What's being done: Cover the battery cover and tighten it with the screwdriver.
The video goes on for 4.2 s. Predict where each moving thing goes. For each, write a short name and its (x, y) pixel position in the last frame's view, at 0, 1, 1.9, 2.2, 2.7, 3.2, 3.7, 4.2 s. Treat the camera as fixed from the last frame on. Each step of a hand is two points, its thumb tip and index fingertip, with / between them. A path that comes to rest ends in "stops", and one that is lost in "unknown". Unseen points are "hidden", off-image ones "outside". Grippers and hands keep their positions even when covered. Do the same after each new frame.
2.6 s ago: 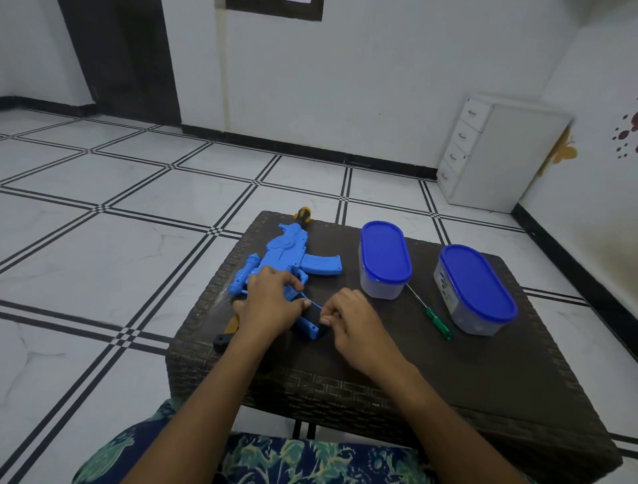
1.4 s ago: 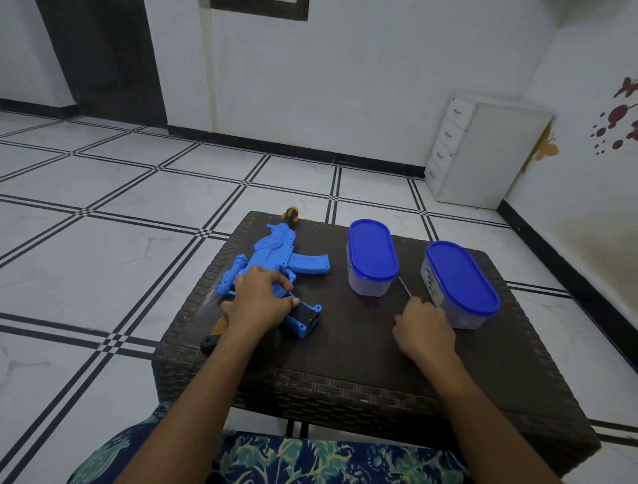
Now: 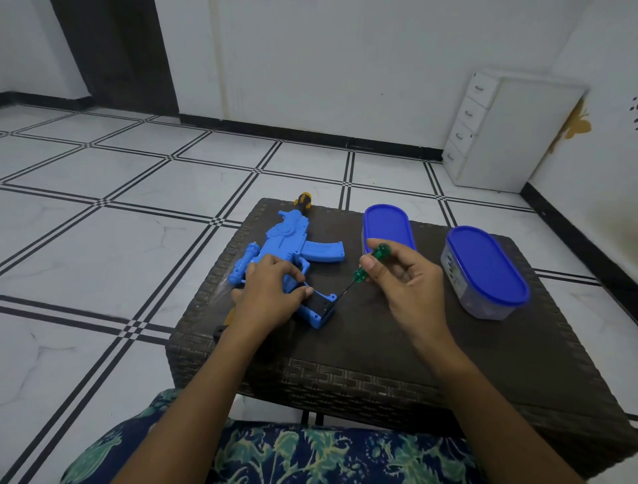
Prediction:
green-handled screwdriver: (360, 274) (356, 273) (348, 270) (349, 273) (347, 276) (351, 276) (358, 288) (349, 284)
left hand: (314, 286)/(305, 281) (315, 287)/(305, 281) (330, 316)/(318, 288) stops
right hand: (363, 261)/(368, 240) (357, 264)/(375, 242) (343, 260)/(360, 238) (357, 256)/(364, 231) (354, 256)/(359, 235) (360, 252)/(362, 239) (352, 253)/(367, 263) (351, 245)/(348, 232)

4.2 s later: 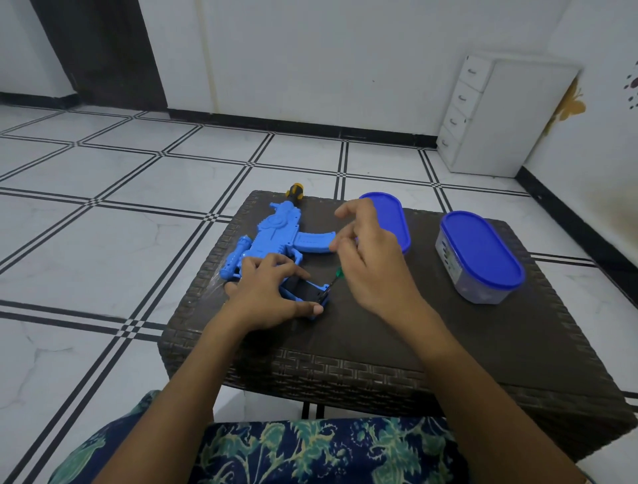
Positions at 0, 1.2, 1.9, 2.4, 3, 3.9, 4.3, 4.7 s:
green-handled screwdriver: (339, 271) (329, 254) (329, 251) (337, 248) (333, 252) (346, 250) (382, 275) (361, 305)
left hand: (322, 308)/(310, 276) (321, 306)/(311, 277) (321, 308)/(310, 277) (321, 307)/(310, 276) (320, 306)/(311, 277) (319, 307)/(311, 277) (322, 308)/(310, 279) (351, 284)/(336, 287)
right hand: (340, 232)/(337, 219) (335, 234)/(322, 205) (322, 249)/(325, 211) (321, 252)/(334, 213) (333, 243)/(333, 206) (333, 244)/(354, 228) (364, 278)/(367, 271) (363, 311)/(358, 294)

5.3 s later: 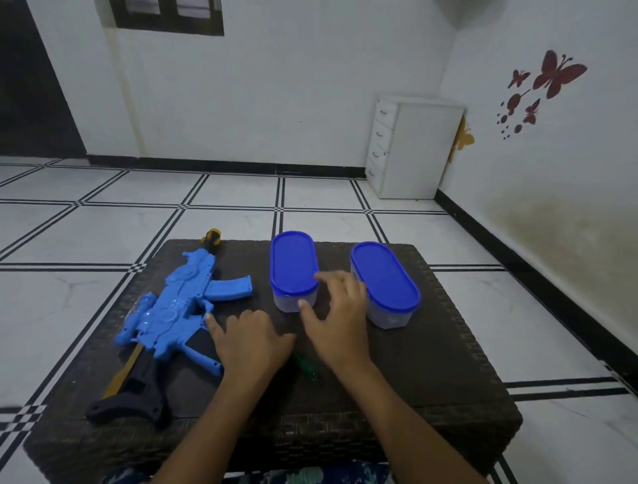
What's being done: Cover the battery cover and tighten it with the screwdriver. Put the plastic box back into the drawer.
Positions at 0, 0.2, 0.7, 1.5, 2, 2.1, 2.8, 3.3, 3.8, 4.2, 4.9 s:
green-handled screwdriver: (301, 363) (284, 364) (240, 283) (273, 279) (271, 238) (264, 217) outside outside outside hidden hidden
oval plastic box with blue lid: (294, 269) (294, 269) (288, 286) (313, 298) (304, 263) (293, 242) outside outside outside outside (276, 21)
labelled oval plastic box with blue lid: (385, 283) (385, 283) (385, 283) (377, 286) (355, 253) (344, 236) outside outside outside outside (288, 19)
left hand: (290, 325)/(264, 334) (279, 309)/(265, 332) (264, 258)/(270, 290) (301, 273)/(293, 293) (298, 235)/(288, 257) (285, 214)/(278, 238) outside outside outside outside (280, 7)/(282, 27)
right hand: (304, 298)/(316, 273) (287, 307)/(300, 271) (301, 327)/(305, 307) (403, 284)/(400, 296) (376, 261)/(378, 269) (363, 245)/(366, 250) outside outside outside outside (290, 13)/(290, 23)

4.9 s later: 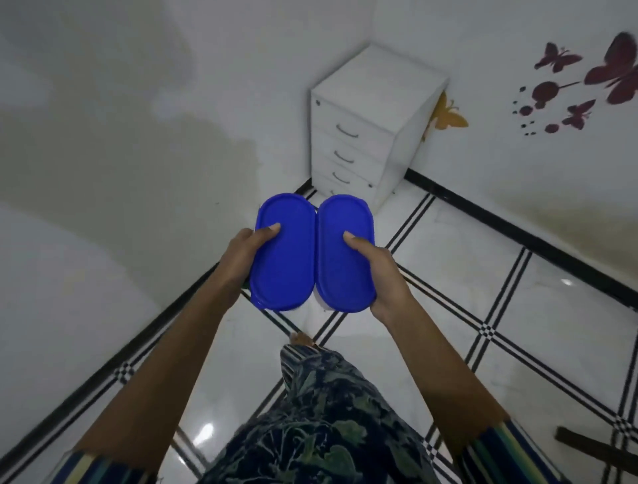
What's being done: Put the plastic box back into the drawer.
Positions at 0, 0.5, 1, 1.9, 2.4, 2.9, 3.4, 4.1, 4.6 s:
green-handled screwdriver: hidden hidden (297, 100) (304, 103) (308, 115) (313, 127) hidden hidden hidden
oval plastic box with blue lid: (284, 251) (289, 111) (310, 113) (316, 114) (313, 108) (329, 130) (334, 137) (334, 119) hidden
labelled oval plastic box with blue lid: (345, 253) (329, 117) (336, 118) (335, 150) (341, 120) (349, 139) (353, 145) (353, 128) hidden
white drawer with metal handle: (350, 130) (350, 130) (350, 130) (342, 122) (328, 94) (328, 94) (328, 94) (330, 92) (346, 88)
left hand: (283, 220)/(281, 234) (290, 88)/(292, 102) (309, 96)/(301, 115) (314, 102)/(309, 111) (314, 93)/(314, 101) (332, 119)/(328, 128) (338, 122)/(332, 131) (333, 128)/(330, 116) (342, 124)/(346, 109)
right hand: (342, 236)/(337, 242) (325, 96)/(334, 122) (331, 108)/(350, 118) (332, 153)/(343, 142) (341, 115)/(342, 122) (352, 133)/(351, 143) (359, 142)/(360, 148) (335, 137)/(355, 135) (354, 127)/(374, 116)

